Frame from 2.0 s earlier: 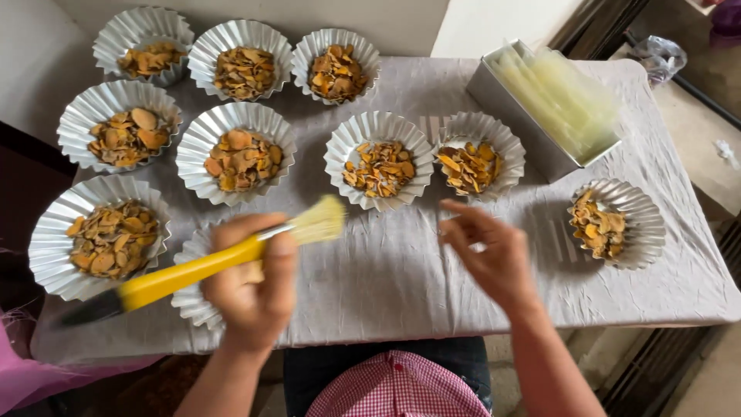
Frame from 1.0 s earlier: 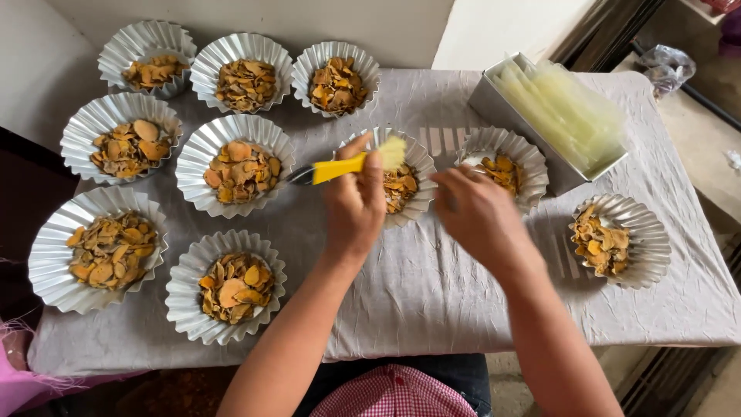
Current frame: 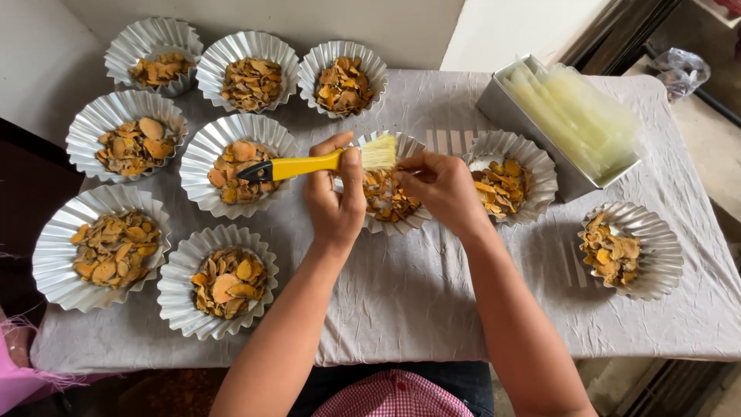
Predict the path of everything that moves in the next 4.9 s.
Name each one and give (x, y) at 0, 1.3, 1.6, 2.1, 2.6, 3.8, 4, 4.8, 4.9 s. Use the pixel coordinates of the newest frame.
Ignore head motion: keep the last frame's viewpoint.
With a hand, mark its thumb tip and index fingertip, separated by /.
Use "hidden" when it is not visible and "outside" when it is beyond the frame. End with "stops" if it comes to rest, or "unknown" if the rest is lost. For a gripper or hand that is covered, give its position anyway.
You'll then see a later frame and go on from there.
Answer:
yellow-handled brush: (322, 163) (327, 159) (324, 157) (335, 163) (333, 159) (346, 165) (331, 162) (316, 158) (317, 159)
left hand: (351, 156)/(351, 137) (352, 151)/(352, 144) (351, 150)/(351, 143) (362, 155)/(364, 148) (359, 151)/(357, 143) (372, 156)/(372, 148) (362, 153)/(359, 145) (346, 148)/(345, 141) (347, 150)/(347, 143)
right hand: (396, 181)/(397, 168) (384, 203)/(389, 175) (387, 188)/(385, 183) (410, 153)/(408, 149) (495, 153)/(495, 149) (427, 146)/(425, 134) (481, 146)/(485, 134) (379, 193)/(385, 186) (386, 181)/(385, 170)

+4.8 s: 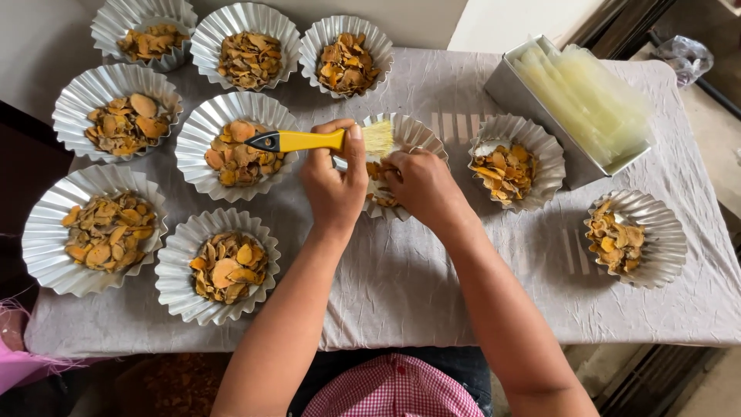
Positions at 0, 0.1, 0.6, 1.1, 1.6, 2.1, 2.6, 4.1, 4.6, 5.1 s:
yellow-handled brush: (322, 140) (322, 141) (336, 140) (337, 139) (341, 137) (338, 144) (337, 145) (332, 141) (338, 139) (339, 136)
left hand: (353, 130)/(352, 123) (354, 132)/(354, 124) (364, 132)/(364, 125) (366, 134)/(364, 130) (367, 135)/(364, 129) (372, 139)/(373, 131) (368, 140)/(366, 132) (361, 135)/(366, 132) (367, 134)/(367, 131) (363, 132)/(361, 125)
right hand: (384, 178)/(389, 171) (392, 165)/(391, 154) (408, 141)/(405, 132) (521, 155)/(529, 142) (392, 208)/(397, 182) (410, 154)/(409, 146) (496, 147)/(497, 134) (415, 143)/(413, 132) (501, 165)/(504, 146) (388, 189)/(388, 163)

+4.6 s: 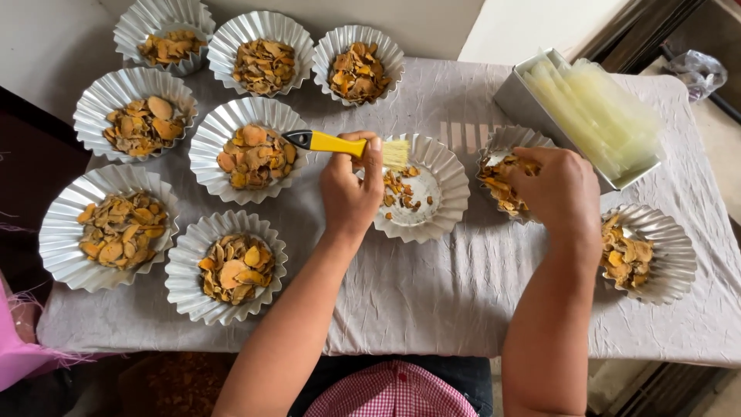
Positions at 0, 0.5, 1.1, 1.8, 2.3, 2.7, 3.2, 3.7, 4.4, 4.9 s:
right hand: (509, 176)/(512, 157) (396, 196)/(396, 171) (393, 188)/(390, 180) (513, 171)/(510, 162) (408, 211)/(405, 193) (377, 214)/(385, 188) (402, 176)/(402, 162) (424, 150)/(422, 141) (513, 160)/(516, 153) (395, 203)/(392, 191)

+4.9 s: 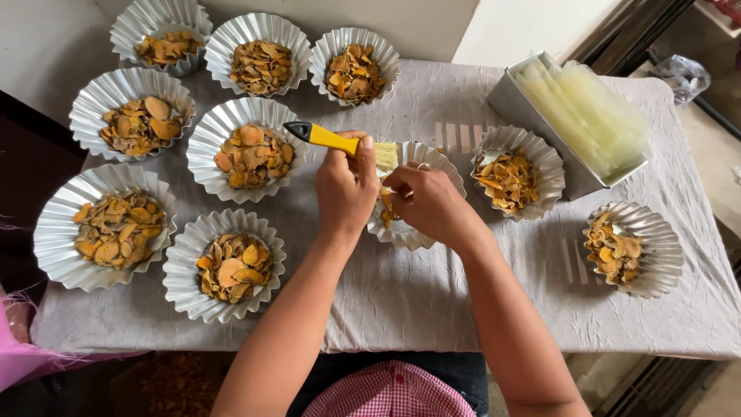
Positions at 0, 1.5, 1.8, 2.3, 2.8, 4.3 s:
right hand: (391, 201)/(388, 190) (446, 182)/(444, 160) (386, 207)/(383, 200) (378, 206)/(388, 206) (410, 159)/(408, 156) (376, 211)/(381, 196)

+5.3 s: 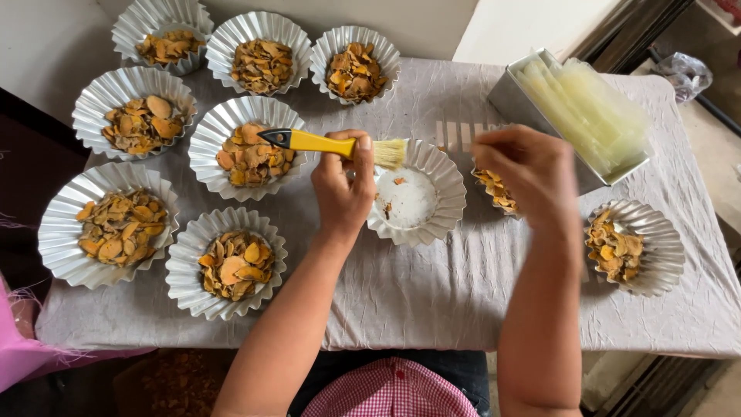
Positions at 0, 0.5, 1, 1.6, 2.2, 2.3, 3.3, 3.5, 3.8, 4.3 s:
yellow-handled brush: (333, 146) (335, 142) (336, 141) (321, 143) (326, 146) (325, 148) (405, 167) (418, 173) (430, 174) (279, 122)
left hand: (362, 143)/(366, 141) (363, 139)/(366, 140) (364, 139)/(365, 137) (348, 135)/(353, 135) (355, 138)/(361, 139) (352, 139)/(358, 140) (413, 187)/(405, 168) (408, 172)/(410, 157) (381, 157)/(388, 146) (294, 155)/(280, 150)
right hand: (468, 153)/(475, 142) (409, 202)/(403, 188) (388, 215)/(385, 206) (368, 199)/(372, 196) (410, 152)/(407, 154) (414, 150)/(412, 153) (392, 192)/(409, 143) (401, 178)/(405, 160) (421, 198)/(425, 189) (441, 255)/(436, 229)

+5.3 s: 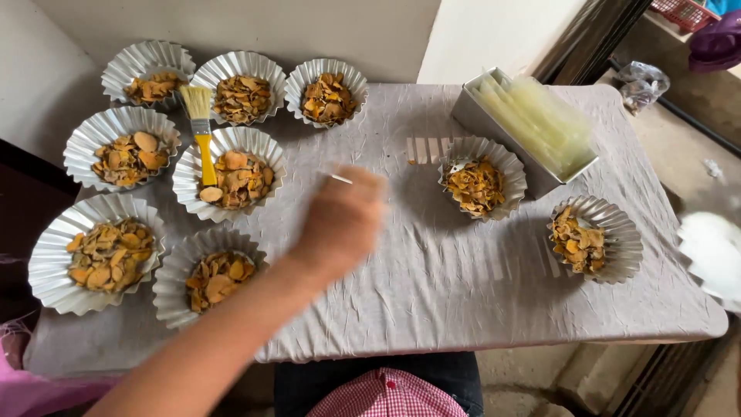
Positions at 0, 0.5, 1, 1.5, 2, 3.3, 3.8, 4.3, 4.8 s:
fluted metal tin: (607, 265) (703, 290) (636, 263) (619, 252) stops
fluted metal tin: (482, 178) (482, 178) (482, 178) (482, 178) (474, 174) (361, 169) (351, 165) stops
fluted metal tin: (594, 239) (593, 244) (390, 224) (407, 99) (405, 92) stops
small clear plastic bag: hidden hidden hidden hidden hidden (568, 84) (449, 195) (450, 174) (426, 193)
left hand: (355, 196)/(372, 199) (560, 272)/(558, 272) (383, 261)/(394, 255) (406, 121)/(406, 115) (436, 200)/(450, 185) (373, 210)/(360, 187) (431, 192)/(427, 162) (407, 213)/(423, 168) (422, 203)/(422, 181)

